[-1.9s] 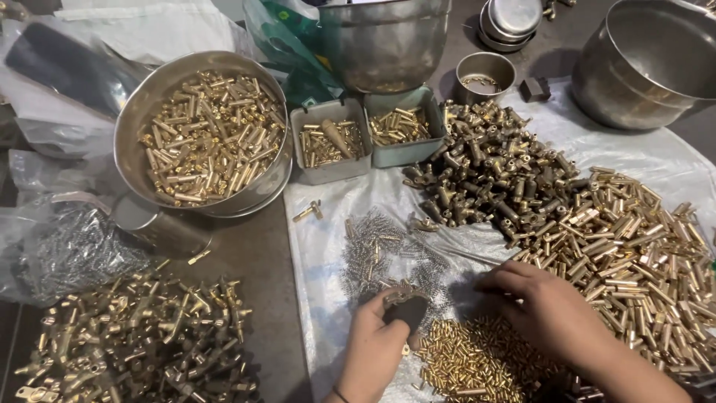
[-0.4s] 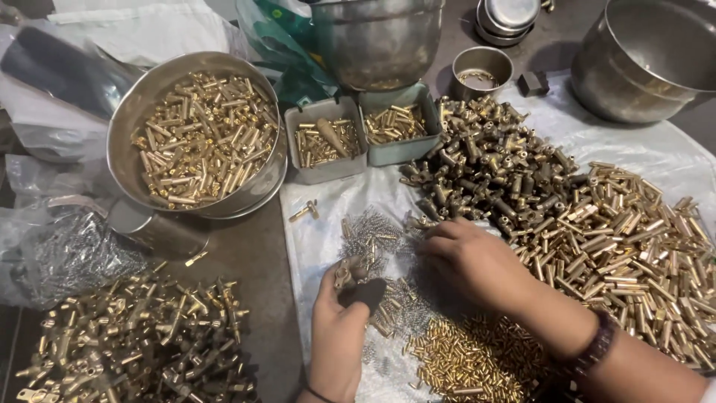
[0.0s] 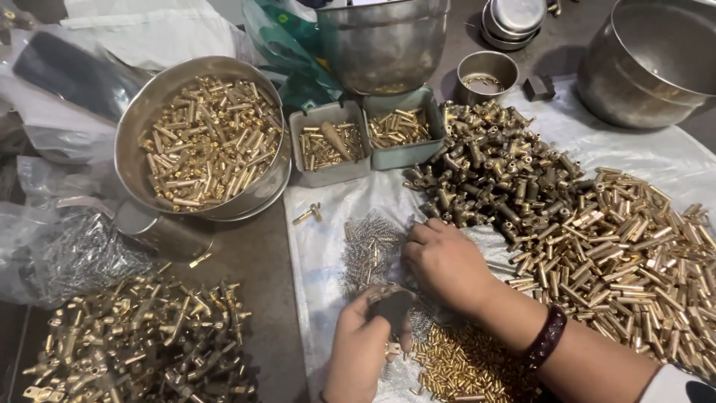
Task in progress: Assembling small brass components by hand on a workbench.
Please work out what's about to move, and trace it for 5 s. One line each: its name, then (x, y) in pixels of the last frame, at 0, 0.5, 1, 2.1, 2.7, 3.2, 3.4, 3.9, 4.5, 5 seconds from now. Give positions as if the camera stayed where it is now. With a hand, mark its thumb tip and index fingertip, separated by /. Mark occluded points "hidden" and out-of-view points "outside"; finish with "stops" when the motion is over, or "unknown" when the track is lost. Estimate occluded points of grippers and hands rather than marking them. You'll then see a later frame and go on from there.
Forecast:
brass latch housing with flange: (383, 293) (404, 324) (426, 339) (417, 325) (430, 341) (429, 355) (410, 344) (410, 335) (409, 345) hidden
bunch of brass latch assemblies: (393, 349) hidden hidden (414, 384) (414, 383) (415, 382) (401, 371) (401, 370) (408, 374) (411, 377)
left hand: (393, 315)/(406, 295) (422, 344)/(429, 311) (438, 361)/(448, 329) (431, 347)/(438, 321) (442, 360)/(447, 344) (431, 331)/(442, 339) (414, 314)/(430, 335) (398, 307)/(422, 339) (397, 316)/(417, 318) (423, 324)/(430, 348)
right hand: (413, 264)/(410, 256) (417, 327)/(415, 312) (448, 349)/(440, 338) (460, 316)/(457, 300) (444, 322)/(432, 313) (454, 337)/(442, 310) (490, 310)/(479, 293) (485, 329)/(465, 307) (437, 348)/(427, 328) (523, 231)/(531, 206)

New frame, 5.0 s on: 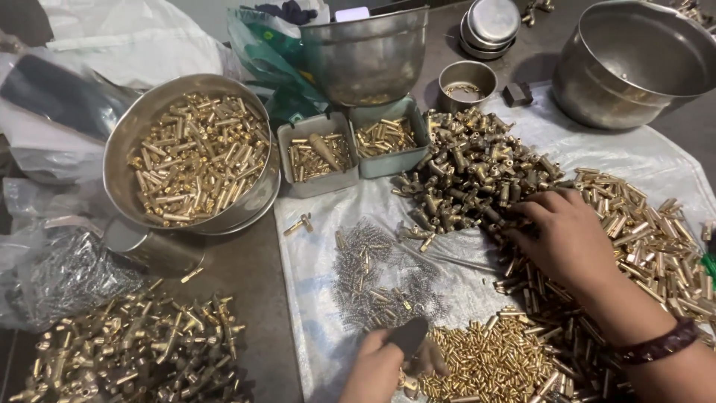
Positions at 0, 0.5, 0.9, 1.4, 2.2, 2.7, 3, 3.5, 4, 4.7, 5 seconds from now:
brass latch housing with flange: hidden hidden (411, 328) (409, 351) (407, 352) (404, 332) (408, 330) (414, 334) (406, 330) (414, 343) (418, 342)
left hand: (417, 329)/(426, 353) (417, 347)/(414, 317) (421, 348)/(423, 324) (431, 361)/(435, 330) (429, 360)/(429, 334) (425, 347)/(429, 327) (426, 349)/(430, 331) (433, 350)/(437, 335) (426, 344)/(428, 330) (428, 359)/(436, 338) (432, 362)/(432, 346)
right hand: (509, 232)/(516, 208) (460, 300)/(449, 278) (465, 324)/(448, 304) (436, 357)/(431, 340) (454, 361)/(428, 342) (519, 268)/(500, 246) (516, 260)/(499, 249) (446, 308)/(432, 296) (449, 334)/(436, 318) (432, 340)/(424, 326) (433, 337)/(422, 324)

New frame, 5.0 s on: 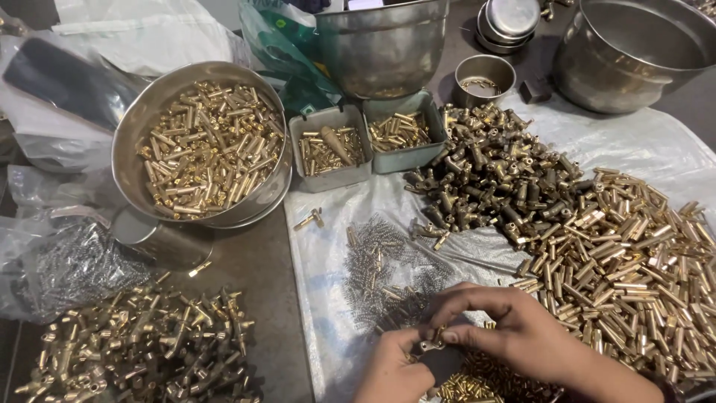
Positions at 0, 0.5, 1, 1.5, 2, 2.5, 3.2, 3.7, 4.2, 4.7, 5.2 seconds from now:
brass latch housing with flange: (432, 341) (418, 336) (406, 333) (413, 350) hidden hidden hidden hidden hidden hidden hidden
bunch of brass latch assemblies: hidden (404, 378) (400, 378) (410, 385) (334, 367) hidden hidden hidden hidden hidden hidden
brass latch housing with flange: hidden hidden hidden hidden hidden hidden hidden (443, 315) (443, 330) (452, 336) (448, 340)
left hand: (445, 361)/(444, 345) (415, 316)/(434, 342) (389, 300)/(425, 338) (405, 316)/(427, 321) (325, 336)/(339, 314) (325, 322)/(323, 267) (450, 352)/(463, 329) (455, 339)/(448, 305) (462, 354)/(458, 329) (459, 366)/(468, 334) (451, 367)/(456, 339)
right hand: (450, 338)/(438, 323) (515, 316)/(494, 294) (492, 335)/(484, 311) (441, 354)/(436, 334) (470, 327)/(471, 317) (496, 230)/(493, 208) (440, 271)/(431, 257) (450, 276)/(445, 258) (471, 322)/(464, 307) (534, 272)/(518, 250) (477, 329)/(459, 317)

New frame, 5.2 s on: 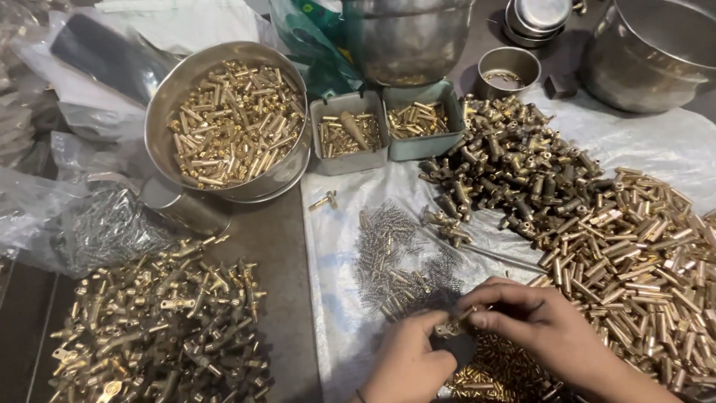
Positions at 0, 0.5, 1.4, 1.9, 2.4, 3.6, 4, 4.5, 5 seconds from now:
brass latch housing with flange: (451, 327) (466, 339) (440, 324) (438, 330) hidden hidden hidden hidden hidden
brass latch housing with flange: hidden hidden hidden hidden hidden (431, 302) (443, 311) (429, 310) (440, 319)
left hand: (451, 354)/(459, 328) (472, 362)/(467, 355) (425, 292)/(456, 324) (425, 301)/(445, 317) (458, 324)/(470, 338) (436, 330)/(449, 305) (443, 340)/(457, 314) (442, 332)/(453, 315) (441, 343)/(452, 313)
right hand: (480, 318)/(464, 306) (479, 319)/(473, 315) (505, 318)/(491, 294) (457, 335)/(450, 310) (508, 275)/(505, 264) (481, 313)/(477, 288) (486, 302)/(471, 263) (472, 325)/(457, 306) (473, 314)/(463, 298)

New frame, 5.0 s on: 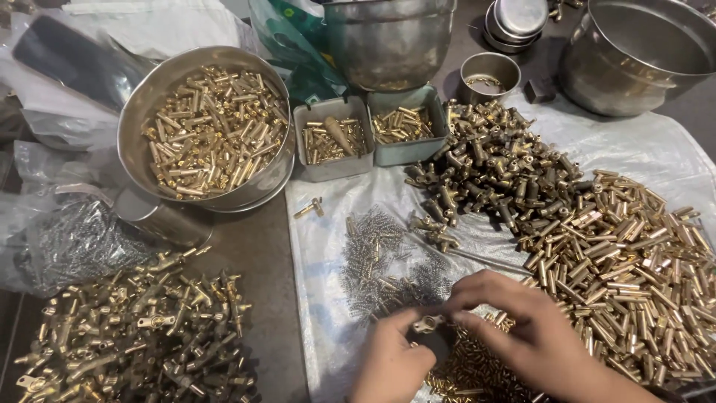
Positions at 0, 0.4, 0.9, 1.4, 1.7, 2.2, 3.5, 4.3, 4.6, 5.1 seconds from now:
brass latch housing with flange: (428, 324) (434, 329) (433, 326) (428, 324) (432, 327) (426, 320) (437, 339) (419, 328) (413, 322) (416, 329)
left hand: (430, 348)/(440, 318) (438, 349)/(439, 320) (431, 354)/(445, 321) (429, 354)/(440, 315) (432, 356)/(450, 322) (427, 351)/(434, 308) (433, 328)/(444, 339) (414, 305)/(432, 338) (405, 299)/(429, 333) (403, 307)/(427, 326)
right hand: (462, 318)/(451, 303) (456, 334)/(448, 308) (481, 293)/(473, 280) (530, 301)/(522, 275) (517, 286)/(519, 260) (472, 318)/(467, 304) (465, 331)/(454, 314) (464, 335)/(452, 314) (458, 336)/(453, 312) (456, 316)/(457, 298)

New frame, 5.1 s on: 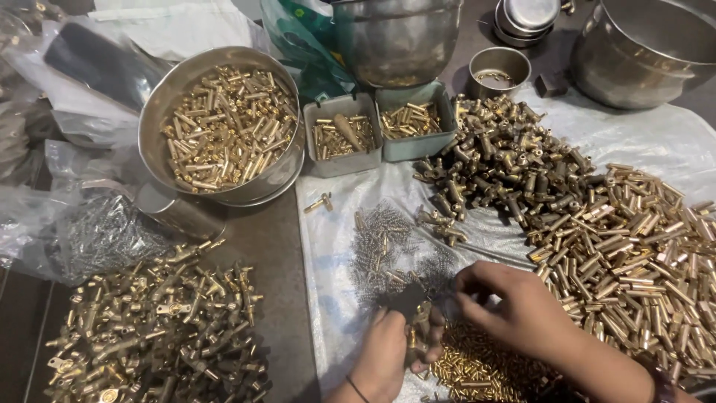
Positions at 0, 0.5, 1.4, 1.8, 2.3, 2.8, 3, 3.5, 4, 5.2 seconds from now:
brass latch housing with flange: hidden hidden hidden hidden (401, 277) (436, 308) (441, 317) (426, 313) (418, 310) (436, 326)
left hand: (409, 296)/(432, 315) (411, 297)/(431, 306) (427, 300)/(449, 310) (431, 325)/(436, 293) (404, 298)/(413, 275) (442, 336)/(450, 300) (443, 337)/(451, 305) (448, 324)/(455, 320) (434, 323)/(443, 303) (442, 348)/(454, 327)
right hand: (461, 306)/(462, 288) (442, 325)/(435, 306) (454, 307)/(449, 289) (451, 262)/(447, 239) (452, 309)/(449, 293) (451, 314)/(446, 294) (460, 317)/(454, 299) (505, 262)/(500, 239) (520, 322)/(497, 299) (462, 307)/(456, 297)

